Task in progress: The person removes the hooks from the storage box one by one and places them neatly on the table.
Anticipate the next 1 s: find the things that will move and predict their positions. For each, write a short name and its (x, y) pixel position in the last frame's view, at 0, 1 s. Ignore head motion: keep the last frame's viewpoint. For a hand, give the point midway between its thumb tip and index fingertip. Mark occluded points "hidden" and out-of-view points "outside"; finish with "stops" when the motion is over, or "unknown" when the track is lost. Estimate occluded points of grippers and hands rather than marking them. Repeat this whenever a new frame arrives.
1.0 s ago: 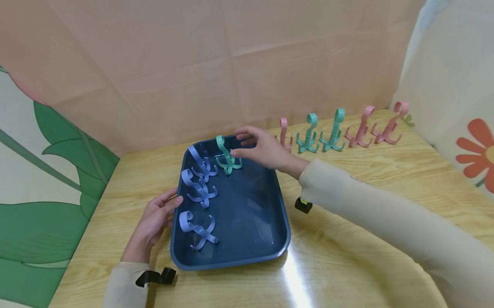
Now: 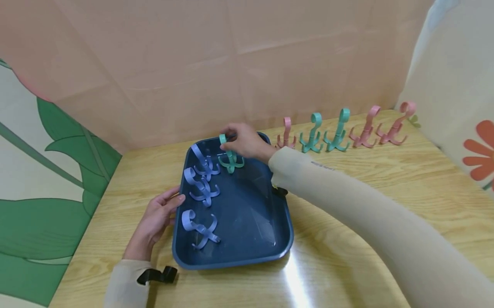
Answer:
green plastic hook: (230, 156) (241, 146)
right hand: (229, 140) (242, 125)

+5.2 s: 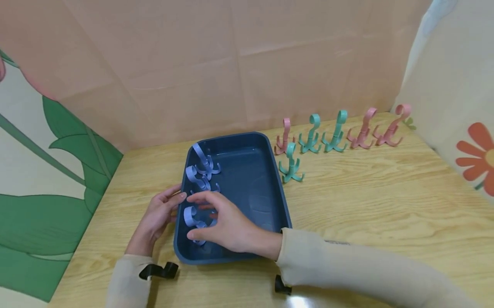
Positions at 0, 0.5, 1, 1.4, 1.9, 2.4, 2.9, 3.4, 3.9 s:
blue plastic hook: (198, 223) (198, 225) (200, 221) (234, 204) (301, 179) (324, 168) (321, 162) stops
right hand: (196, 216) (197, 217) (203, 210) (238, 192) (313, 163) (339, 150) (335, 146) (338, 143) (320, 138)

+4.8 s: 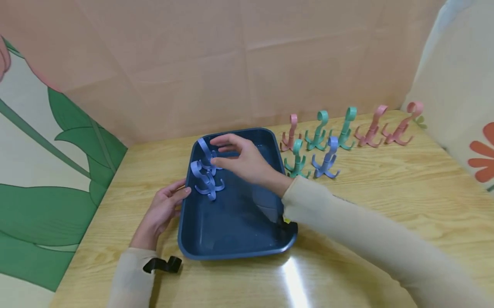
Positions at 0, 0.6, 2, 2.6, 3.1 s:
blue plastic hook: (207, 181) (206, 182) (212, 174) (214, 166) (269, 164)
right hand: (221, 151) (206, 167) (214, 158) (219, 146) (280, 146)

